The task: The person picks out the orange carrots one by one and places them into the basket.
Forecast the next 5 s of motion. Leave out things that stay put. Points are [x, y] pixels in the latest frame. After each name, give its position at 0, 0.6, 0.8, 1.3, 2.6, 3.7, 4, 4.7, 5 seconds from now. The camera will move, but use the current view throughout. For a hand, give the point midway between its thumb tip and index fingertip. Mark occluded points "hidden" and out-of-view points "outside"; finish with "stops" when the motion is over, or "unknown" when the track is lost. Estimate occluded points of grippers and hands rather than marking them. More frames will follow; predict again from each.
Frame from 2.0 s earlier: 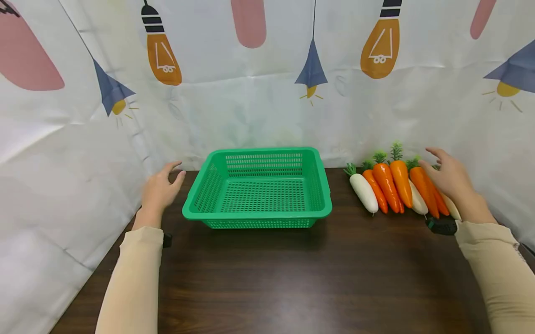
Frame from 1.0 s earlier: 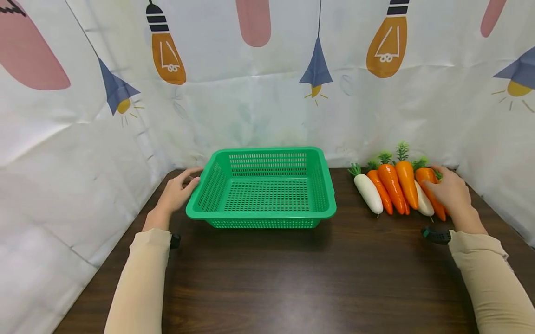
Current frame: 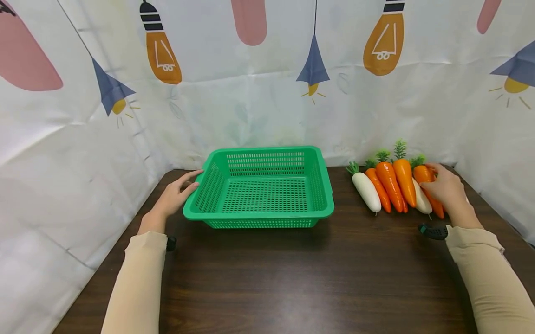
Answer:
orange carrot with short leaves: [428, 187] [433, 187] [433, 186] [439, 182] [418, 172] [386, 163] [376, 162] [353, 164] [345, 163]
right hand: [423, 175] [427, 173] [427, 173] [433, 168] [411, 153] [378, 146] [368, 145] [344, 145] [336, 144]

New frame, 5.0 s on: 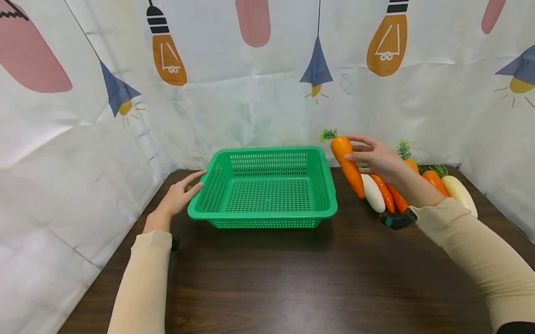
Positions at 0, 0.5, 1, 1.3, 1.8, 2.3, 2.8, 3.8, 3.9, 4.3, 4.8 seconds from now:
orange carrot with short leaves: [348, 163] [334, 162] [319, 161] [309, 161] [295, 157] [283, 160] [275, 159] [260, 166] [257, 167] [247, 168] [242, 176]
right hand: [339, 144] [324, 143] [310, 143] [299, 144] [285, 141] [272, 144] [266, 143] [249, 149] [247, 150] [239, 152] [230, 161]

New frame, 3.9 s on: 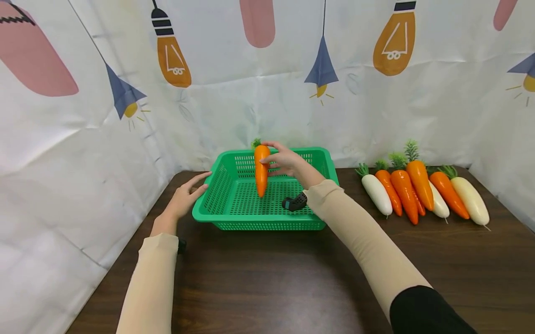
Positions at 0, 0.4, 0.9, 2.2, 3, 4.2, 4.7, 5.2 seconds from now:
orange carrot with short leaves: [262, 168] [251, 170] [246, 178] [246, 190] [244, 197] stops
right hand: [252, 151] [243, 154] [234, 162] [234, 178] [236, 186] [243, 179] [252, 177] [268, 174]

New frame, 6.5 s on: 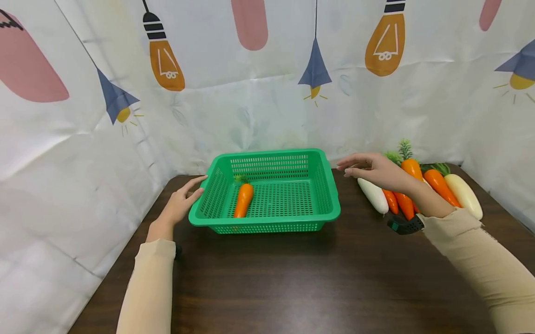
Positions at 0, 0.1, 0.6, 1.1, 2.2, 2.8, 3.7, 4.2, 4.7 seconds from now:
orange carrot with tall leaves: [414, 173] [414, 173] [414, 173] [414, 173] [415, 182] [415, 182] [420, 180] [422, 181] [417, 179]
right hand: [335, 169] [342, 168] [376, 163] [400, 163] [410, 169] [408, 170] [412, 168] [414, 166] [407, 163]

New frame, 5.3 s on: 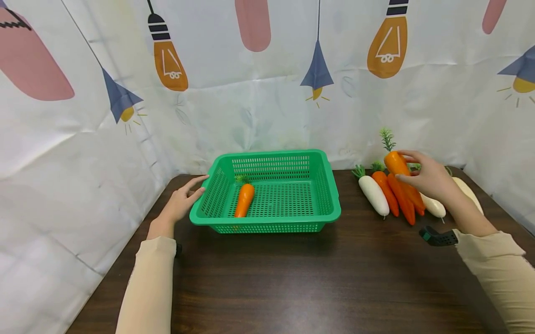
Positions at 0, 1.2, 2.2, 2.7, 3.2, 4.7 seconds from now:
orange carrot with tall leaves: [404, 177] [354, 171] [324, 162] [311, 156] [299, 156] [274, 166]
right hand: [392, 163] [342, 156] [313, 147] [300, 141] [287, 141] [263, 151]

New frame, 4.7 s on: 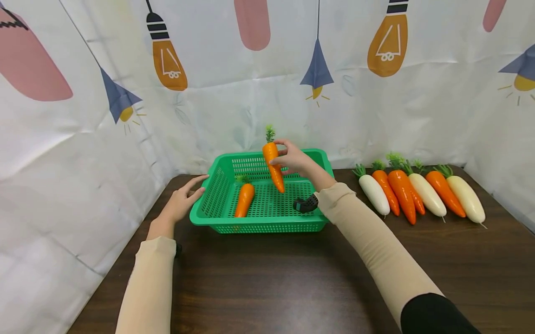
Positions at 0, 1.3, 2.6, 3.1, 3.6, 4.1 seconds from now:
orange carrot with tall leaves: [274, 165] [266, 180] [268, 190] [267, 194] [265, 198] [262, 199]
right hand: [263, 151] [252, 167] [254, 179] [255, 185] [255, 189] [255, 189]

